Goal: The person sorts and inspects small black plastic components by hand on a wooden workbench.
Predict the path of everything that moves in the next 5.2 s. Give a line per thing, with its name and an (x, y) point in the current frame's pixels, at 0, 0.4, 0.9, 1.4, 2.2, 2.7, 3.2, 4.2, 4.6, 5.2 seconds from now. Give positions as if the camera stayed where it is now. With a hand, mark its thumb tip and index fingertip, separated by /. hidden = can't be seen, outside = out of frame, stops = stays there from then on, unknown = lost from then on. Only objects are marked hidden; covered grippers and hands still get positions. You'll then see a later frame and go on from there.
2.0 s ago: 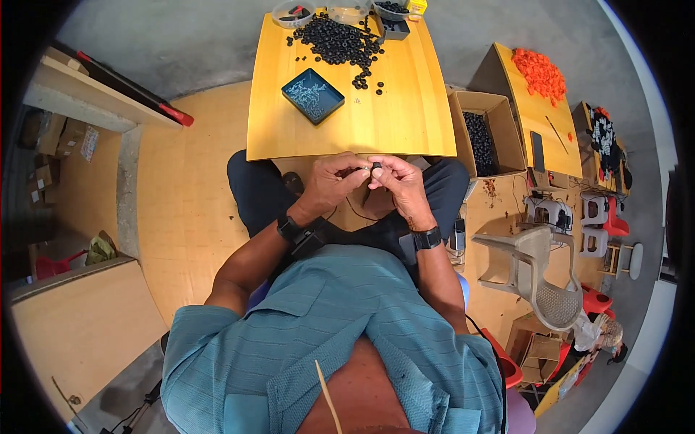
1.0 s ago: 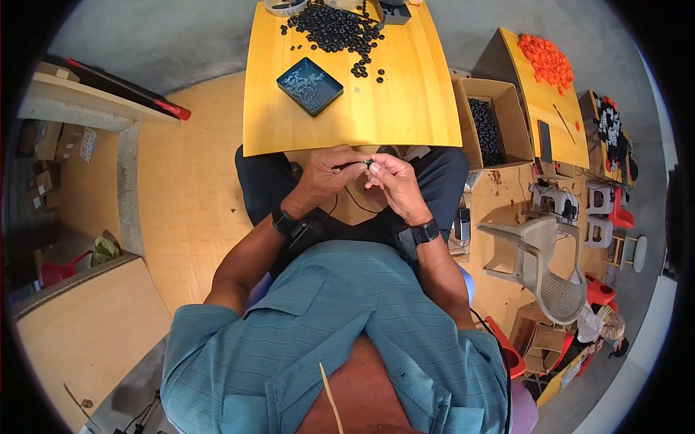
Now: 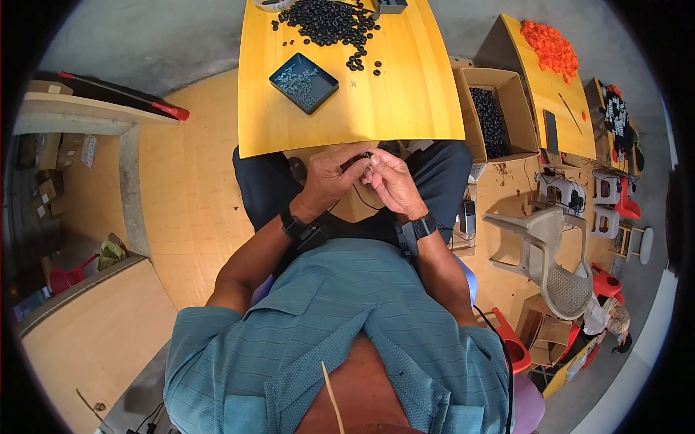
left hand: (365, 161)/(368, 146) (359, 154)/(359, 146) (361, 152)/(362, 143) (361, 165)/(366, 153) (361, 161)/(368, 151) (361, 162)/(368, 151) (362, 164)/(370, 154) (365, 164)/(372, 155) (368, 165)/(374, 155) (371, 140)/(368, 150)

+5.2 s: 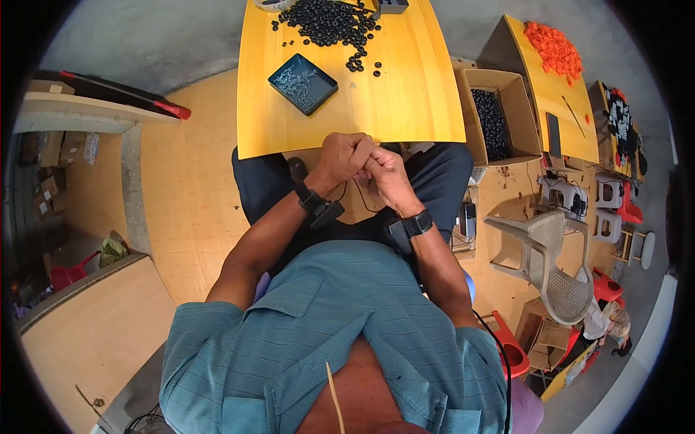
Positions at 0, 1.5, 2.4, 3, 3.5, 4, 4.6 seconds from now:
left hand: (369, 141)/(366, 152) (375, 155)/(378, 140) (374, 160)/(381, 145) (372, 157)/(378, 149) (371, 161)/(383, 149) (374, 143)/(364, 154) (373, 148)/(373, 135)
right hand: (362, 156)/(351, 155) (384, 148)/(368, 137) (383, 153)/(365, 144) (379, 153)/(364, 143) (375, 154)/(363, 144) (363, 161)/(354, 158) (383, 143)/(367, 130)

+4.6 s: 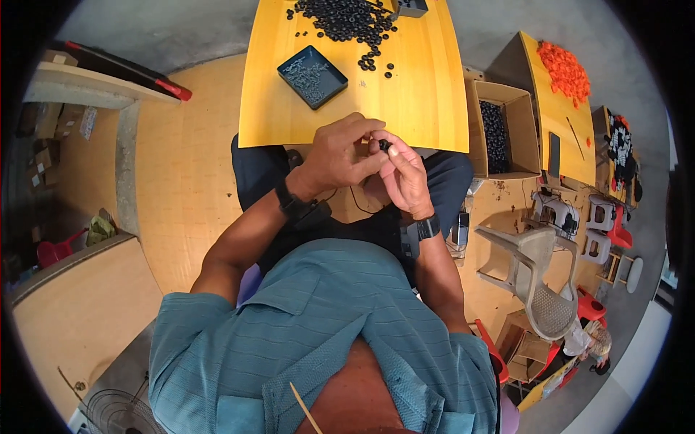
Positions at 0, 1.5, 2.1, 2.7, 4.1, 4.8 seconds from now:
small black plastic wheel: (384, 145) (378, 158) (377, 155) (376, 152) (368, 159) (378, 153)
left hand: (382, 151)/(383, 137) (377, 164)/(385, 151) (380, 153)/(374, 148) (377, 160)/(387, 146) (378, 176)/(380, 158) (379, 156)/(385, 148)
right hand: (391, 147)/(376, 132) (389, 153)/(366, 146) (373, 158)/(360, 152) (384, 152)/(371, 145) (377, 157)/(364, 151) (385, 151)/(369, 145)

